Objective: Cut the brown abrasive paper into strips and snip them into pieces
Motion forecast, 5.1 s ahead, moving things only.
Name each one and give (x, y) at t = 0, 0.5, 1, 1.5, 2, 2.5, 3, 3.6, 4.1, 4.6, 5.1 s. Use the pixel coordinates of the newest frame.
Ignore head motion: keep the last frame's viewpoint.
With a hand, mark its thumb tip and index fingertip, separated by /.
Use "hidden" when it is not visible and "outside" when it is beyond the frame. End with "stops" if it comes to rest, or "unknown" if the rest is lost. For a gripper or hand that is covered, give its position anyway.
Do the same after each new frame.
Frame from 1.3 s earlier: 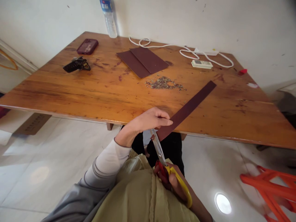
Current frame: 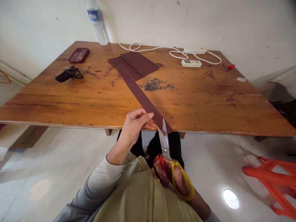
long brown abrasive paper strip: (141, 97) (136, 112) (143, 116) (140, 125) (147, 129) (155, 133) (151, 142) (152, 152) (154, 154) (161, 155) (167, 157)
scissors with red and yellow handles: (167, 157) (169, 153) (173, 148) (172, 149) (172, 149) (172, 148) (172, 147) (172, 147) (171, 147) (174, 148) (176, 147)
left hand: (159, 112)/(149, 120) (158, 118)/(152, 123) (161, 124)/(161, 144) (155, 117)/(159, 124) (156, 121)/(159, 126) (158, 123)/(161, 129) (160, 124)/(162, 130) (166, 127)/(165, 132) (168, 128)/(165, 132) (171, 129)/(167, 133) (172, 129)/(166, 137)
right hand: (176, 165)/(158, 171) (181, 160)/(159, 169) (185, 156)/(161, 159) (182, 159)/(160, 160) (184, 157)/(160, 161) (185, 157)/(159, 159) (183, 155)/(159, 158) (183, 155)/(160, 158) (174, 150)/(162, 160) (175, 148)/(164, 161) unknown

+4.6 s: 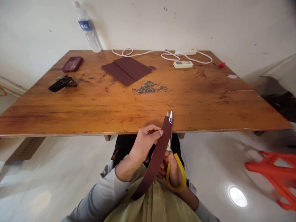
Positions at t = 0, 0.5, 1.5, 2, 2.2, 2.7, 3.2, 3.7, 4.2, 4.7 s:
long brown abrasive paper strip: (157, 158) (163, 161) (140, 126) (139, 117) (139, 115) (141, 116) (137, 120) (139, 112) (138, 111) (137, 111)
scissors with red and yellow handles: (170, 150) (172, 149) (176, 148) (180, 154) (179, 154) (174, 155) (171, 163) (166, 162) stops
left hand: (165, 131)/(162, 136) (167, 131)/(161, 140) (153, 120)/(160, 123) (154, 119)/(161, 127) (155, 118)/(161, 125) (149, 125)/(155, 126) (159, 133)/(156, 139) (156, 129)/(154, 134) stops

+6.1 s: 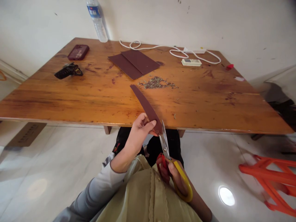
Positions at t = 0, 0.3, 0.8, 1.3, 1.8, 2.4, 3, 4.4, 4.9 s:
long brown abrasive paper strip: (147, 107) (141, 104) (140, 97) (146, 94) (147, 97) (159, 89) (164, 68) (191, 52) (195, 53)
scissors with red and yellow handles: (167, 157) (167, 160) (166, 160) (165, 161) (165, 162) (169, 155) (172, 142) (181, 144) (178, 141)
left hand: (160, 120)/(154, 122) (151, 111)/(144, 118) (152, 109)/(145, 118) (153, 109)/(144, 119) (155, 110)/(142, 119) (161, 103)/(152, 111) (168, 83)/(159, 92) (181, 81)/(167, 86) (182, 82)/(164, 81)
right hand: (169, 161)/(157, 167) (168, 165)/(157, 170) (170, 165)/(157, 172) (169, 167)/(159, 177) (168, 167)/(155, 171) (172, 159)/(159, 167) (177, 146)/(160, 154) (188, 149)/(168, 159) (187, 145)/(168, 157)

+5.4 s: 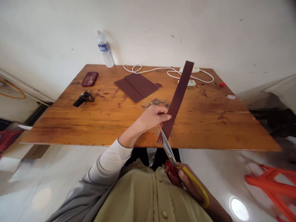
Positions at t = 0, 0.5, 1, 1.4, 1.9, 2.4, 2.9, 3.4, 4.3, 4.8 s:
long brown abrasive paper strip: (178, 101) (188, 103) (190, 106) (184, 104) (192, 109) (177, 110) (177, 108) (181, 111) (187, 123) (188, 128)
left hand: (172, 117)/(162, 121) (176, 121)/(161, 120) (176, 123)/(162, 122) (174, 121)/(160, 121) (176, 124)/(163, 122) (165, 126)/(159, 128) (165, 124)/(159, 127) (166, 128)/(161, 130) (165, 135)/(159, 137) (163, 137)/(156, 138)

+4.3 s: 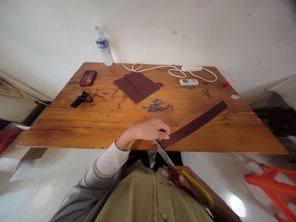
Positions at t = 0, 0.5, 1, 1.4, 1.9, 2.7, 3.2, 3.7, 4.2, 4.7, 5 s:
long brown abrasive paper strip: (192, 127) (193, 132) (182, 109) (169, 104) (163, 101) (162, 93) (159, 94) (157, 99) (155, 98) (153, 99) (151, 102)
scissors with red and yellow handles: (173, 167) (173, 168) (174, 161) (178, 158) (178, 155) (176, 154) (175, 153) (175, 153) stops
left hand: (167, 139)/(162, 141) (166, 142)/(159, 142) (169, 129)/(162, 131) (169, 121)/(165, 122) (174, 118)/(166, 121) (172, 121)/(166, 125) (172, 121)/(166, 125) (171, 126)/(163, 127) (170, 127)/(163, 129) (169, 128)/(161, 129) (167, 128)/(161, 129)
right hand: (179, 175)/(169, 183) (177, 176)/(170, 183) (179, 168)/(169, 173) (186, 164)/(169, 169) (186, 163)/(166, 165) (189, 161)/(165, 164) (188, 166)/(163, 162) (186, 162)/(161, 161) (184, 163)/(161, 161) (179, 161)/(161, 159) (185, 162)/(160, 160)

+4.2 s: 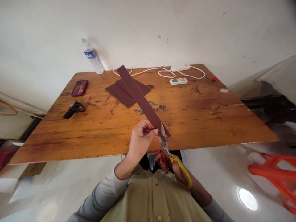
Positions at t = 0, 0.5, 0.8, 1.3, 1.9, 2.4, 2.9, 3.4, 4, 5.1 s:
long brown abrasive paper strip: (142, 102) (140, 103) (139, 105) (137, 104) (138, 108) (138, 118) (139, 121) (140, 124) (146, 126) (146, 132)
scissors with red and yellow handles: (167, 153) (166, 153) (166, 153) (166, 153) (166, 152) (165, 151) (166, 150) (166, 148) (169, 147) (170, 147)
left hand: (159, 128)/(153, 131) (159, 129)/(151, 131) (158, 129)/(152, 131) (157, 129)/(153, 131) (158, 129)/(153, 131) (159, 130)/(155, 129) (159, 126)/(154, 130) (158, 126)/(154, 132) (159, 130)/(154, 145) (153, 127)/(157, 132)
right hand: (176, 162)/(156, 162) (172, 161)/(156, 161) (178, 161)/(155, 161) (176, 161)/(155, 159) (176, 158)/(155, 160) (176, 158)/(154, 161) (177, 158)/(156, 162) (177, 155)/(155, 158) (179, 153)/(160, 159) (182, 154)/(161, 159)

